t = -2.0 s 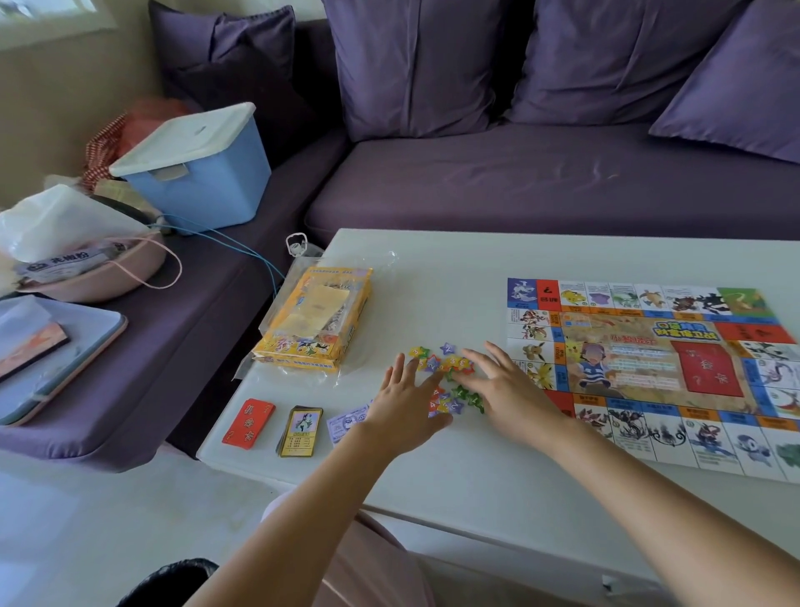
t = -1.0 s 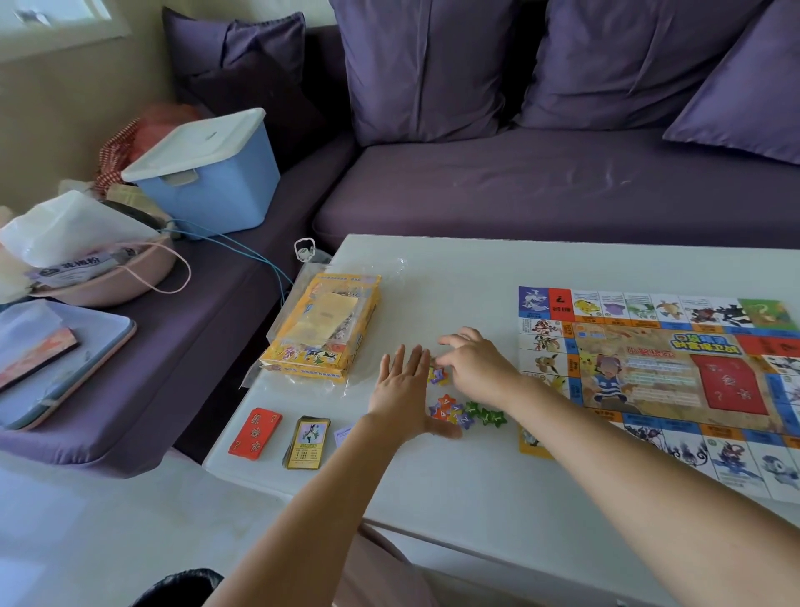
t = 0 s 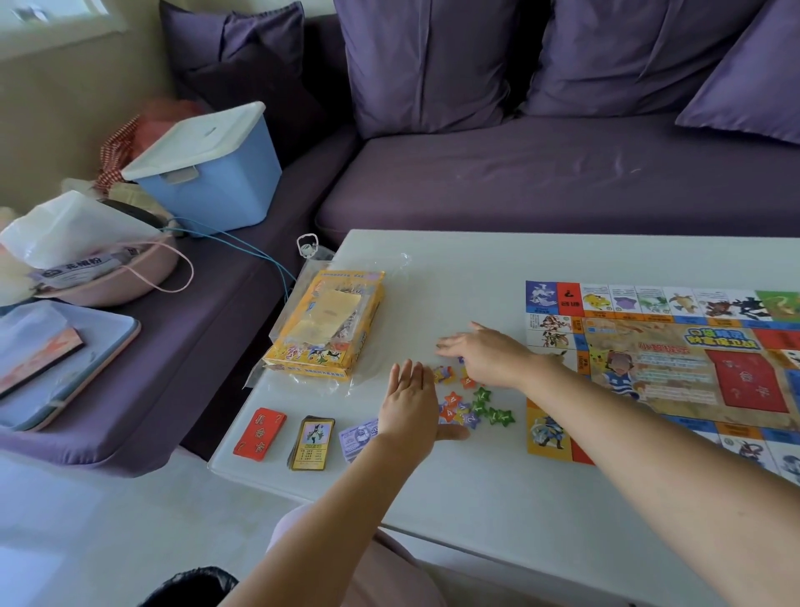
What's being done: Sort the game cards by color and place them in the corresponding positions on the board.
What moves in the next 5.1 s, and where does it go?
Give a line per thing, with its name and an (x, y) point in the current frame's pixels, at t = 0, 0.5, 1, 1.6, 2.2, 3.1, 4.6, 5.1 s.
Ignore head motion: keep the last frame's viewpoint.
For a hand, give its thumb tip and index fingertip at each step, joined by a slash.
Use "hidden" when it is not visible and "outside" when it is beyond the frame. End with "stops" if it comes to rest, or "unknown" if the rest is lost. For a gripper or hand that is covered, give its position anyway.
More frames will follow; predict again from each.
green star tokens: (490, 409) (490, 409) (493, 412) (497, 391) (502, 391) (445, 339) (408, 337) (413, 340)
left hand: (471, 426)/(425, 357) (467, 380)/(463, 339) (445, 394)/(472, 363) (462, 392)/(473, 361) (466, 419)/(477, 399) (413, 355)/(413, 325) (397, 367)/(392, 339) (396, 366)/(390, 361)
right hand: (475, 352)/(432, 341) (531, 370)/(500, 366) (488, 425)/(457, 398) (488, 400)/(476, 386) (503, 413)/(488, 383) (450, 345)/(444, 329) (411, 343)/(402, 339) (452, 386)/(435, 373)

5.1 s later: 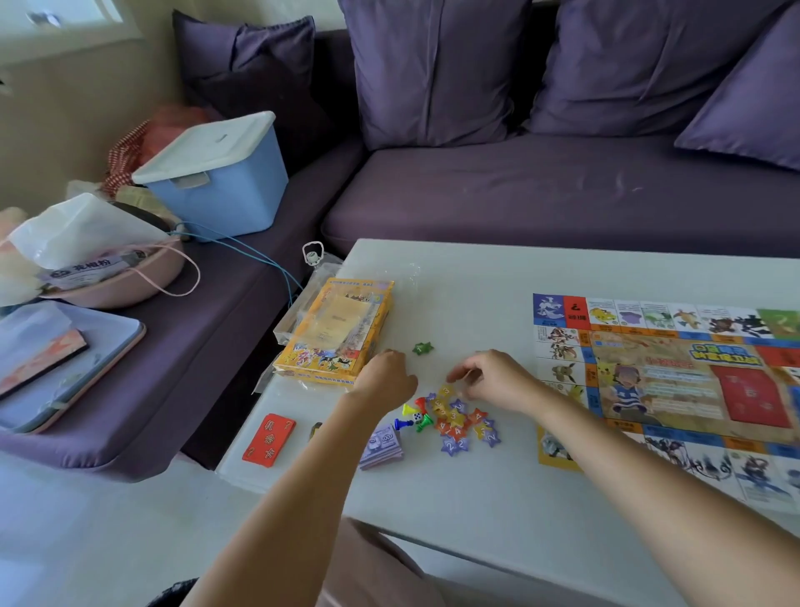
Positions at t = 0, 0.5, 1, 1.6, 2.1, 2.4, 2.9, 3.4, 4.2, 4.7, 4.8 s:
purple star tokens: (458, 443) (458, 443) (458, 443) (496, 441) (500, 455) (496, 459) (481, 467) stops
left hand: (407, 374)/(401, 370) (471, 473)/(463, 430) (479, 489)/(477, 450) (491, 462)/(476, 417) (494, 468)/(481, 420) (512, 474)/(477, 418) (490, 486)/(466, 431) (486, 487)/(473, 440) (478, 490)/(447, 425) (479, 493)/(464, 434) (481, 490)/(470, 432)
right hand: (463, 396)/(447, 382) (511, 410)/(467, 384) (515, 431)/(491, 409) (510, 443)/(487, 410) (502, 458)/(487, 417) (507, 468)/(481, 436) (487, 436)/(448, 412) (485, 413)/(452, 393) (492, 407)/(449, 387) (505, 405)/(474, 400) (506, 411)/(473, 409)

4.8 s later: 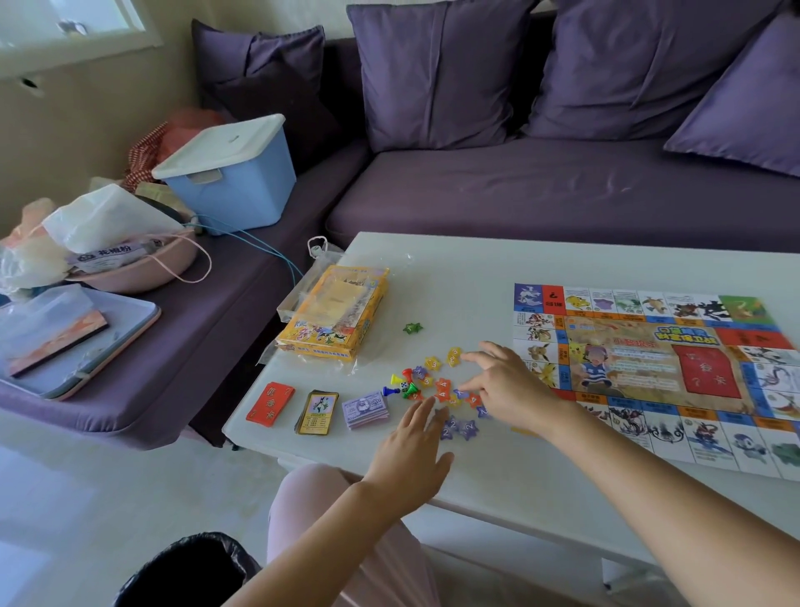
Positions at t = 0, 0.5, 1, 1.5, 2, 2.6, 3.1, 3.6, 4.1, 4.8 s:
purple star tokens: (459, 428) (459, 428) (459, 428) (459, 428) (459, 428) (460, 426) (464, 428) (466, 424) (463, 425) (468, 393)
left hand: (456, 445)/(449, 397) (465, 436)/(437, 378) (457, 438)/(432, 390) (454, 435)/(429, 390) (454, 438)/(428, 392) (451, 444)/(439, 403) (442, 441)/(450, 421) (438, 430)/(463, 421) (421, 406)/(444, 377) (424, 369)/(439, 346)
right hand: (482, 379)/(453, 379) (475, 388)/(448, 405) (419, 369)/(409, 358) (417, 375)/(414, 361) (425, 376)/(431, 366) (474, 429)/(482, 425) (469, 406)/(479, 400) (475, 439)/(473, 412) (454, 432)/(462, 403) (468, 392)/(471, 385)

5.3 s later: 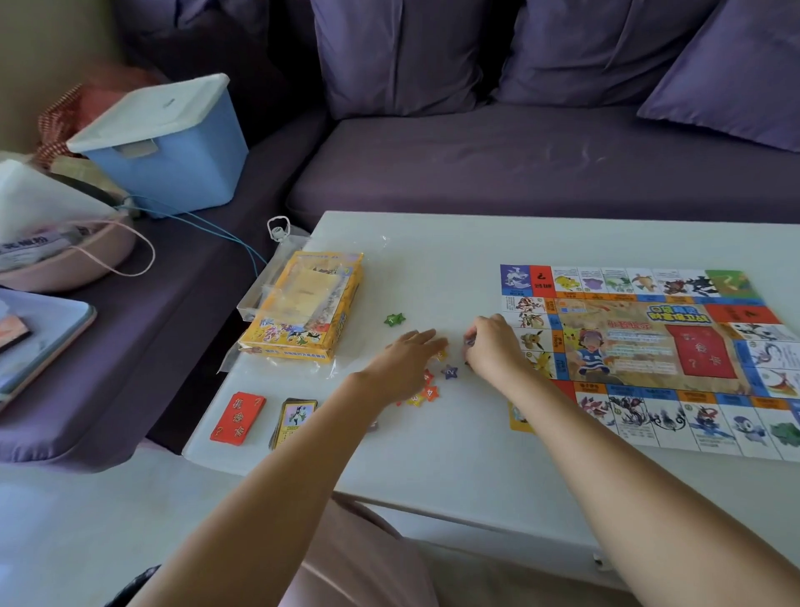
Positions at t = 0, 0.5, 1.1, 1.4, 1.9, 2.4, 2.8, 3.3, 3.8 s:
purple star tokens: (469, 340) (467, 356) (458, 348) (446, 336) (437, 332) (427, 330) (435, 335) (427, 329) (429, 326)
left hand: (418, 367)/(442, 333) (416, 367)/(441, 341) (414, 363)/(432, 345) (394, 338)/(399, 306) (397, 338)/(405, 309) (398, 337)/(404, 309) (401, 336)/(409, 307) (422, 332)/(419, 330) (415, 330)/(419, 319)
right hand: (473, 344)/(469, 335) (476, 340)/(470, 330) (456, 358)/(467, 338) (447, 344)/(452, 332) (431, 330)/(456, 312) (425, 331)/(442, 316) (459, 343)/(458, 323) (434, 334)/(436, 329) (439, 330)/(440, 319)

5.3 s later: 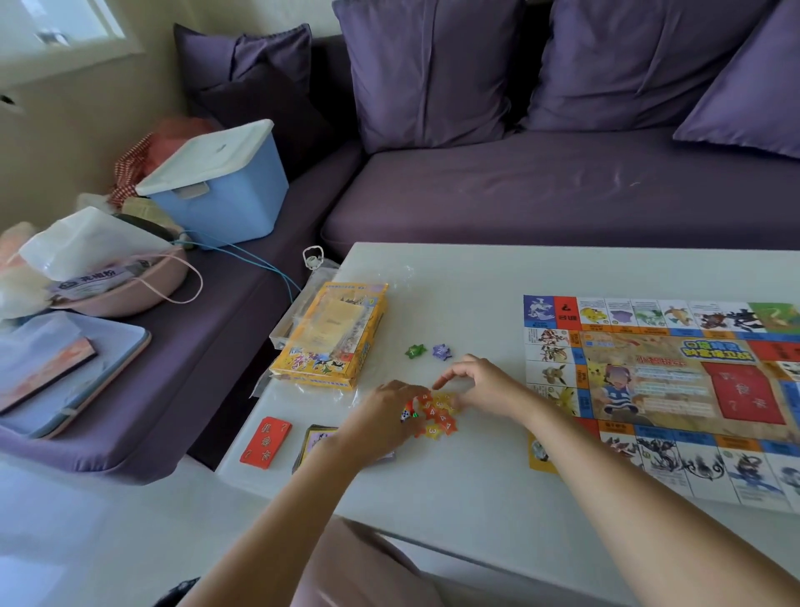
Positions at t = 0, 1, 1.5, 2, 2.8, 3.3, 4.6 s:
yellow star tokens: (442, 403) (442, 402) (447, 396) (425, 383) (411, 376) stops
left hand: (425, 414)/(428, 385) (449, 459)/(452, 412) (434, 422)/(436, 383) (412, 394)/(423, 365) (410, 389)/(414, 376) (409, 386)/(410, 355) (408, 399)/(416, 382)
right hand: (448, 401)/(432, 387) (444, 397)/(444, 382) (448, 406)/(450, 383) (425, 389)/(431, 380) (416, 376)/(425, 373) (408, 380)/(425, 380) (423, 401)/(426, 389)

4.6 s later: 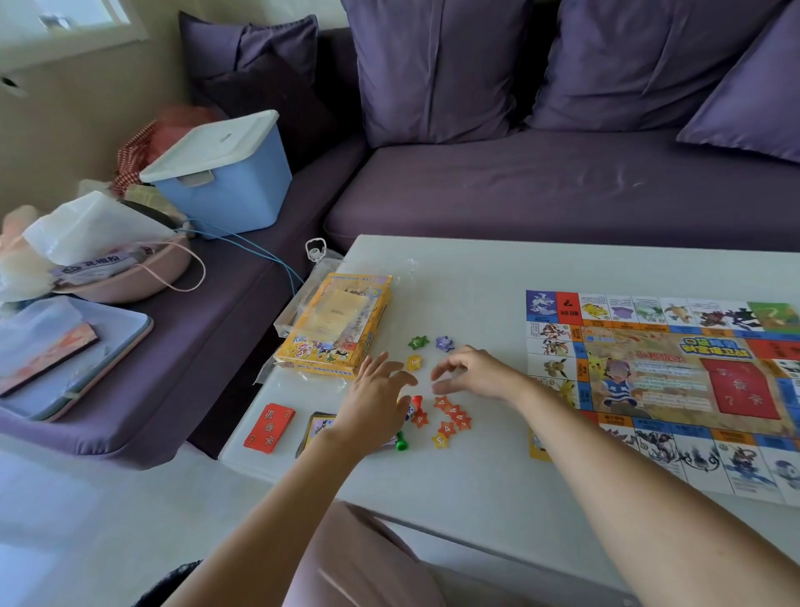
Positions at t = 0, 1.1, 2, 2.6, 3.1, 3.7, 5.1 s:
red star tokens: (450, 415) (458, 409) (461, 399) (461, 411) (461, 413) hidden hidden
single yellow star token: (441, 441) (441, 441) (441, 441) (445, 416) (441, 389) (431, 370) (421, 372)
left hand: (411, 388)/(419, 372) (441, 442)/(434, 430) (413, 445)/(432, 446) (419, 425)/(450, 399) (400, 383)/(420, 350) (396, 381)/(416, 358) (402, 371)/(416, 356)
right hand: (427, 390)/(429, 379) (438, 432)/(430, 408) (469, 393)/(448, 393) (469, 394)/(456, 401) (457, 391)/(447, 398) (438, 375)/(431, 377) (433, 378)/(426, 379)

